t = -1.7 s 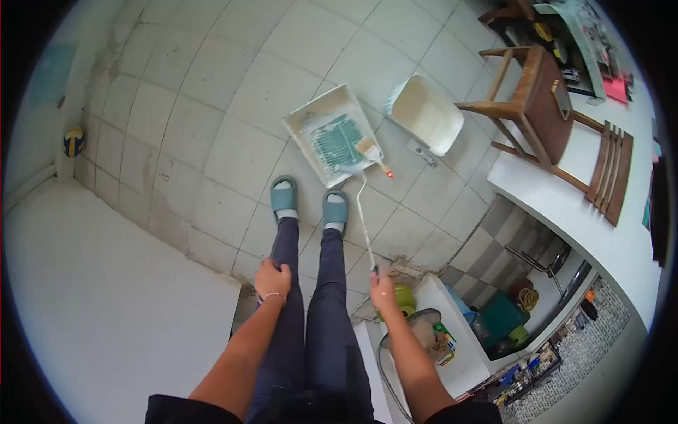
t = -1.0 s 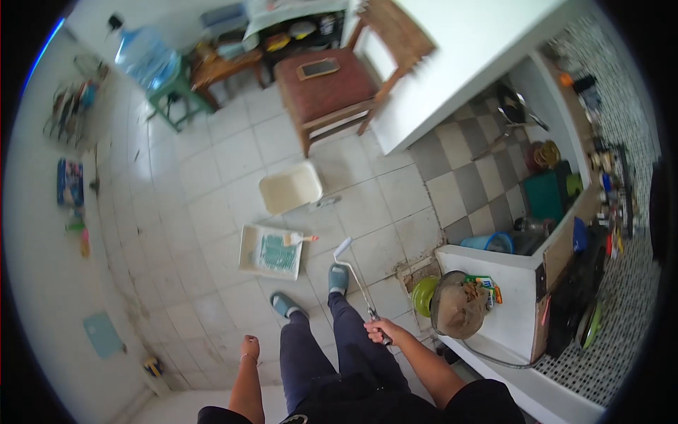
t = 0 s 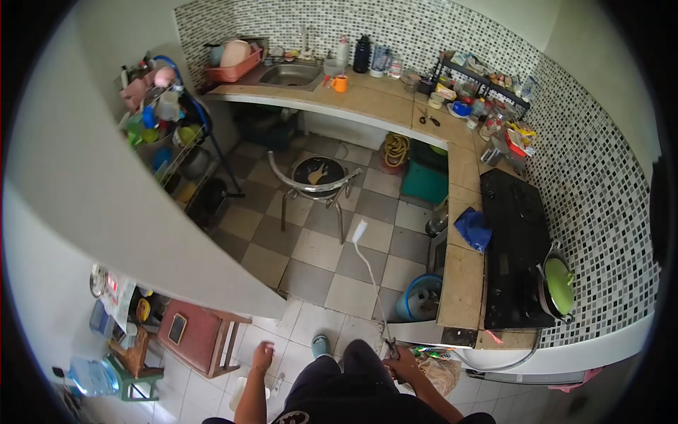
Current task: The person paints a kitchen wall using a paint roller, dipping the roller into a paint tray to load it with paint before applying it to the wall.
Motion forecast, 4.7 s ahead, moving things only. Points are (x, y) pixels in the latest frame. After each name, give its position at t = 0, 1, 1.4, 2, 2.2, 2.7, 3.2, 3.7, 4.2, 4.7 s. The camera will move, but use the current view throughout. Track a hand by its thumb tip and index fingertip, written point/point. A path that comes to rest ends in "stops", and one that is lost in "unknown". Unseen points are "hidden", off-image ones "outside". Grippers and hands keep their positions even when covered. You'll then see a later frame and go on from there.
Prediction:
long-handled paint roller: (375, 286) (370, 121) (364, 110) (356, 96) (353, 92) (373, 41) outside outside outside outside
left hand: (270, 348)/(272, 345) (288, 179)/(280, 185) (255, 171)/(254, 176) (277, 152)/(264, 150) (276, 158)/(266, 155) (297, 100)/(291, 104) outside outside stops
right hand: (383, 361)/(391, 360) (394, 175)/(398, 171) (393, 136)/(397, 134) (367, 102)/(371, 102) (349, 92)/(352, 92) (360, 48)/(365, 45) outside outside outside outside

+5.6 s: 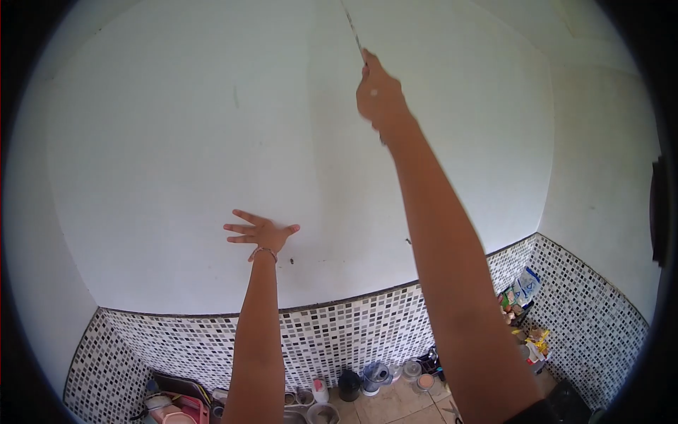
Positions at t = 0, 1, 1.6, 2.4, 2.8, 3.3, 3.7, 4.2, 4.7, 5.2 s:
long-handled paint roller: (353, 29) (356, 49) (347, 28) (344, 48) (346, 39) (353, 55) (357, 137) (358, 36) (349, 27) (357, 148)
right hand: (368, 73)/(367, 57) (366, 100)/(371, 76) (359, 84)/(363, 59) (357, 106)/(361, 82) (358, 88)/(361, 68) (368, 115)/(371, 91) (369, 228)/(375, 192) (363, 80)/(366, 60) (349, 84)/(360, 50) (368, 241)/(376, 210)

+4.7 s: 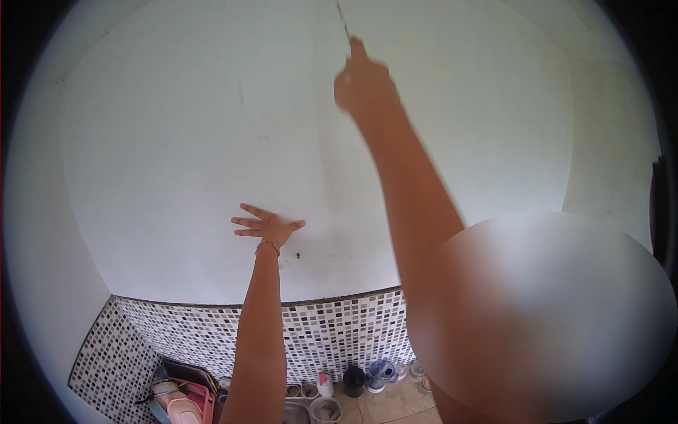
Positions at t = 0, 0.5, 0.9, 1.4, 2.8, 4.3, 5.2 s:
long-handled paint roller: (343, 19) (357, 144) (358, 25) (360, 146) (365, 344) (359, 249) (376, 284)
right hand: (346, 78)/(357, 43) (366, 240)/(376, 208) (372, 79)/(376, 61) (362, 236)/(379, 206) (367, 384)/(365, 400) (367, 304)/(360, 327) (384, 339)/(378, 358)

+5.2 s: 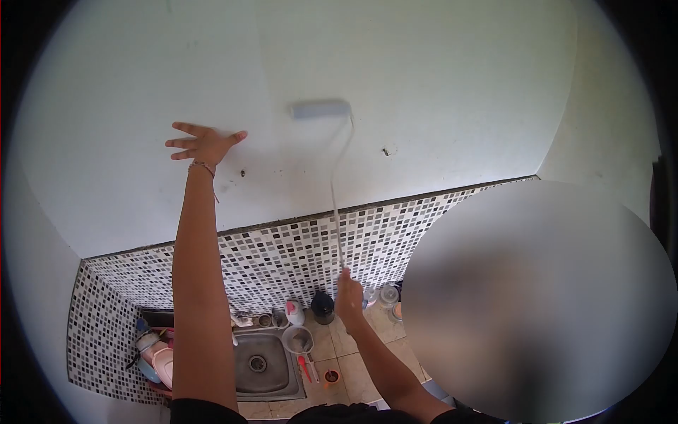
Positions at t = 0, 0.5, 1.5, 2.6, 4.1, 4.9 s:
long-handled paint roller: (335, 204) (372, 235) (373, 251) (383, 235) (285, 261) (303, 298)
left hand: (243, 132)/(176, 130) (243, 131)/(177, 130) (245, 132)/(178, 129) (244, 132)/(178, 129) (245, 131)/(176, 130) (284, 282)/(287, 279)
right hand: (344, 270)/(340, 292) (383, 287)/(379, 309) (383, 302)/(381, 324) (388, 286)/(385, 308) (291, 315)/(291, 333) (312, 340)/(312, 356)

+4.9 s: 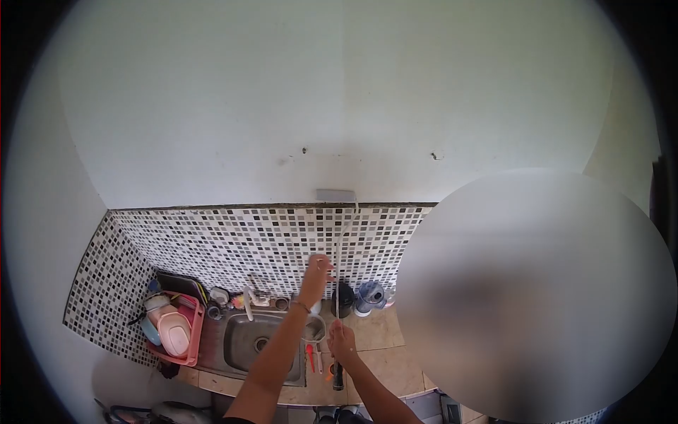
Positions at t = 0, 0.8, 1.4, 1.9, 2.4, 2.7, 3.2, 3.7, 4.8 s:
long-handled paint roller: (338, 278) (333, 241) (327, 227) (324, 258) (325, 264) (327, 252) (332, 229) (333, 231) (335, 225)
left hand: (325, 258)/(326, 257) (337, 253)/(333, 249) (331, 243)/(326, 240) (328, 266)/(323, 261) (330, 272)/(325, 270) (331, 262)/(325, 256) (336, 240)/(329, 232) (339, 238)/(334, 237) (341, 235)/(337, 235)
right hand: (339, 320)/(334, 336) (331, 303)/(324, 315) (323, 295)/(316, 308) (321, 313)/(313, 326) (321, 317)/(314, 328) (325, 310)/(315, 322) (322, 294)/(315, 303) (335, 294)/(327, 311) (337, 290)/(331, 308)

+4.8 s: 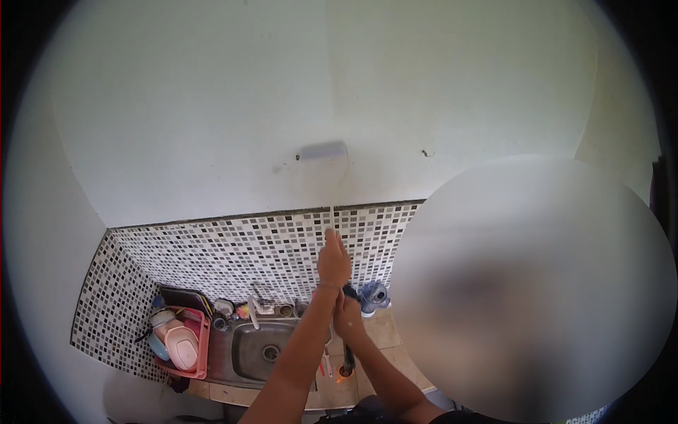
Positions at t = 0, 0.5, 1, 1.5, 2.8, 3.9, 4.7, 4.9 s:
long-handled paint roller: (333, 228) (329, 239) (331, 244) (329, 236) (419, 323) outside outside outside
left hand: (339, 237)/(336, 237) (335, 247)/(331, 247) (339, 246)/(334, 246) (335, 242)/(331, 241) (422, 335)/(418, 335) (438, 406)/(433, 407) (461, 397)/(461, 396) (461, 391)/(463, 390)
right hand: (340, 291)/(335, 309) (332, 299)/(327, 312) (336, 298)/(332, 320) (332, 296)/(329, 314) (391, 377)/(390, 386) outside outside outside

